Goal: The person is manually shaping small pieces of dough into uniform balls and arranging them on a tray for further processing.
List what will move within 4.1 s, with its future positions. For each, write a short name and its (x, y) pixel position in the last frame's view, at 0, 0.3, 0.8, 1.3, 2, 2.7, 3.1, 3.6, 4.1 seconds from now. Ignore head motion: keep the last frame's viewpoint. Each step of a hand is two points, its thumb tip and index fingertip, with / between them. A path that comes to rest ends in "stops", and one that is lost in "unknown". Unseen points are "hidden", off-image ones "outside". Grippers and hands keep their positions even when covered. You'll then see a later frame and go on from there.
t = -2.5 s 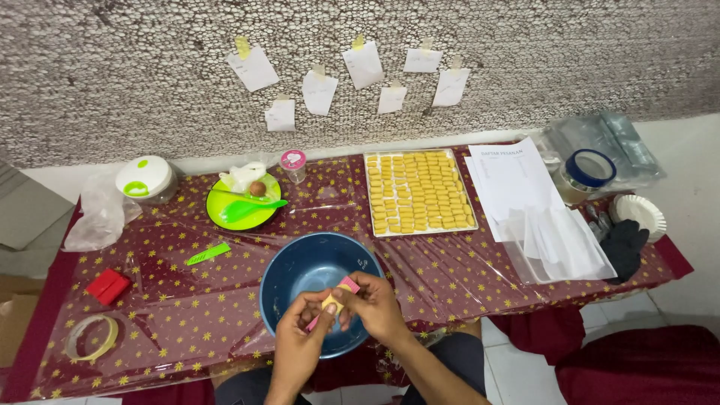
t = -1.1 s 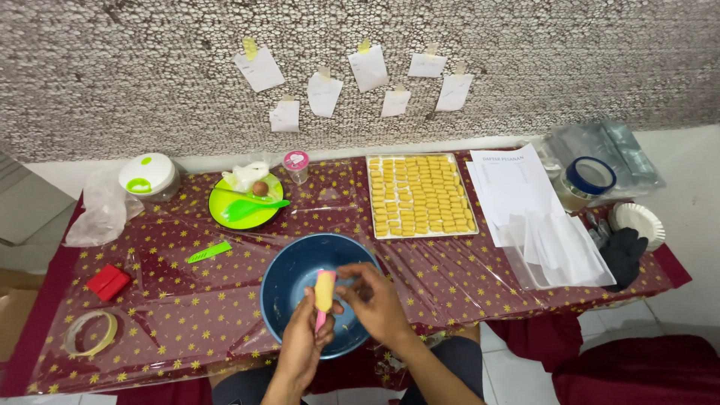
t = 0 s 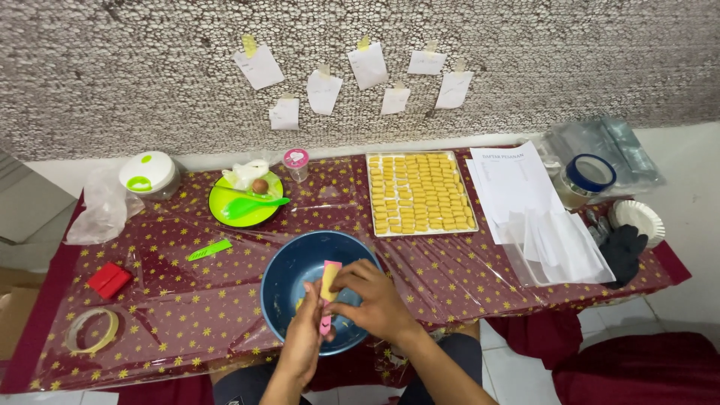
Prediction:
pink ridged plastic dough mold: (328, 295) (332, 290) (337, 296) (338, 296) (340, 300) (346, 305) (346, 304) (345, 304) (338, 304)
small piece of yellow dough: (330, 282) (334, 283) (341, 283) (343, 282) (348, 279) hidden hidden (347, 290) (338, 290)
left hand: (306, 283)/(335, 273) (311, 284)/(343, 274) (310, 287)/(342, 281) (309, 288)/(347, 281) (327, 294)/(345, 283) (332, 298)/(347, 285) (336, 295)/(353, 283) (338, 294)/(349, 312) (331, 293)/(343, 316)
right hand: (323, 309)/(330, 292) (326, 299)/(336, 276) (326, 298)/(331, 263) (330, 297)/(333, 269) (334, 283)/(331, 272) (336, 282)/(337, 263) (334, 284)/(335, 266) (345, 270)/(337, 270) (340, 280)/(344, 270)

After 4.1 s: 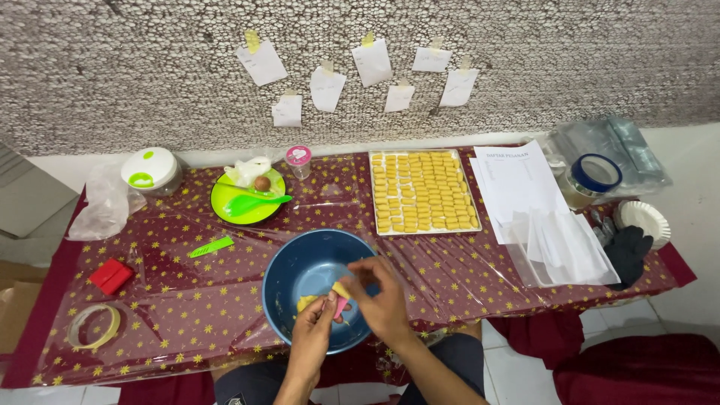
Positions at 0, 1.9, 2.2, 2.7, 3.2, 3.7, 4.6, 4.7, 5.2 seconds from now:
pink ridged plastic dough mold: (341, 304) hidden (286, 271) (302, 271) (316, 282) stops
right hand: (343, 280)/(347, 269) (381, 159)/(376, 159) (344, 198)/(338, 199) (321, 307)/(317, 302) (323, 313)/(324, 309) (328, 303)/(328, 306) (329, 300)/(324, 302) stops

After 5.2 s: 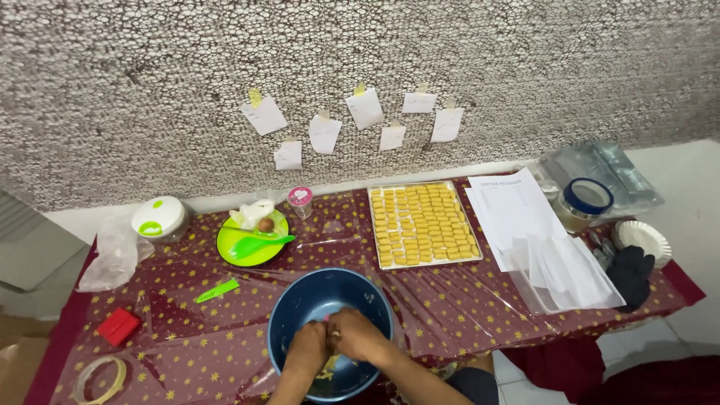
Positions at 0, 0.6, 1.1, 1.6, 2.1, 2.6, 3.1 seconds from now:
small piece of yellow dough: hidden hidden hidden hidden (341, 329) (341, 301) (341, 320)
left hand: (332, 342)/(326, 337) (337, 337)/(331, 325) (331, 345)/(330, 337) (332, 343)/(329, 342) (328, 342)/(329, 338) (314, 321)/(319, 306) (333, 319)/(336, 321)
right hand: (335, 339)/(331, 339) (337, 342)/(332, 340) (332, 337)/(333, 336) (337, 342)/(340, 344) (343, 330)/(335, 323) (346, 303)/(343, 297) (341, 328)/(343, 311)

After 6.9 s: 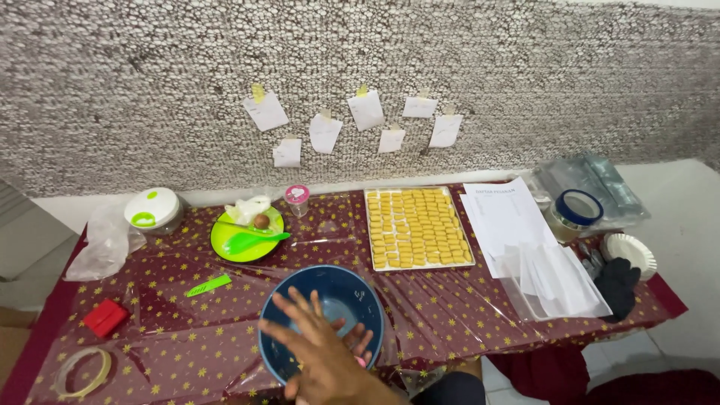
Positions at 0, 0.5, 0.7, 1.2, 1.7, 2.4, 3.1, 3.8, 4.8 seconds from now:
pink ridged plastic dough mold: hidden (335, 338) (268, 324) (284, 346) (313, 311) (329, 307) (331, 304) (334, 313) (339, 305)
small piece of yellow dough: hidden hidden (295, 351) (360, 335) (359, 291) (354, 301) (326, 313) (325, 324) (334, 315)
right hand: (293, 390)/(260, 323) (295, 400)/(263, 331) (297, 346)/(292, 330) (357, 343)/(357, 328) (359, 297)/(358, 277) (352, 308)/(350, 294) (324, 319)/(328, 283) (326, 312)/(331, 294) (339, 305)/(338, 286)

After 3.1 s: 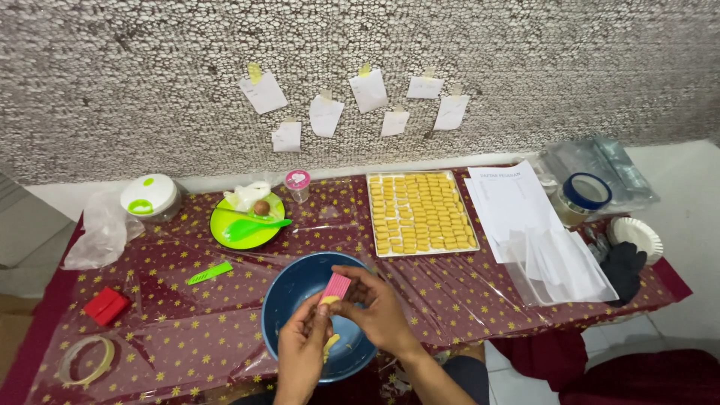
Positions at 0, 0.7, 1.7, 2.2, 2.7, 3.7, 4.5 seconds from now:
pink ridged plastic dough mold: (334, 291) (338, 301) (343, 293) (333, 301) (337, 300) (337, 314) (334, 324)
small piece of yellow dough: (330, 300) (329, 312) (337, 303) (327, 312) (331, 311) (339, 312) (336, 319)
left hand: (325, 306)/(330, 292) (334, 316)/(336, 298) (331, 313)/(339, 310) (328, 313)/(337, 315) (333, 313)/(342, 312) (337, 319)/(348, 314) (341, 324)/(347, 320)
right hand: (327, 308)/(331, 271) (329, 300)/(334, 282) (343, 292)/(340, 273) (331, 299)/(332, 284) (337, 295)/(332, 282) (342, 293)/(335, 296) (338, 299)/(337, 303)

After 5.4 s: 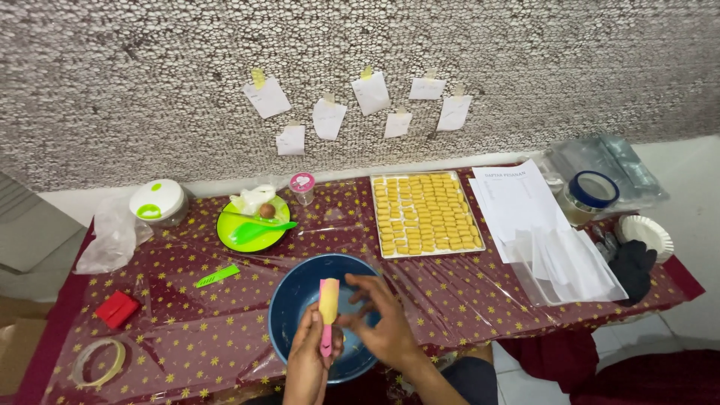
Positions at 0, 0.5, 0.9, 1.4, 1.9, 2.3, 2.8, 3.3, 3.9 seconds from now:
pink ridged plastic dough mold: (327, 315) (333, 312) (339, 321) (346, 314) (336, 318) (339, 316) (344, 321) (347, 332) (345, 339)
small piece of yellow dough: (328, 301) (337, 301) (344, 307) (346, 316) (338, 311) (342, 307) (348, 309) (355, 305) (358, 309)
left hand: (316, 312)/(331, 299) (324, 309)/(342, 301) (334, 326)/(346, 310) (345, 336)/(352, 313) (339, 347)/(338, 311) (346, 340)/(343, 307) (346, 348)/(345, 316) (347, 356)/(352, 316) (342, 357)/(351, 322)
right hand: (339, 317)/(345, 278) (332, 319)/(337, 276) (344, 311)/(343, 285) (342, 307)/(343, 300) (332, 338)/(333, 282) (333, 330)/(333, 283) (333, 328)/(334, 278) (337, 313)/(342, 271) (335, 315)/(336, 280)

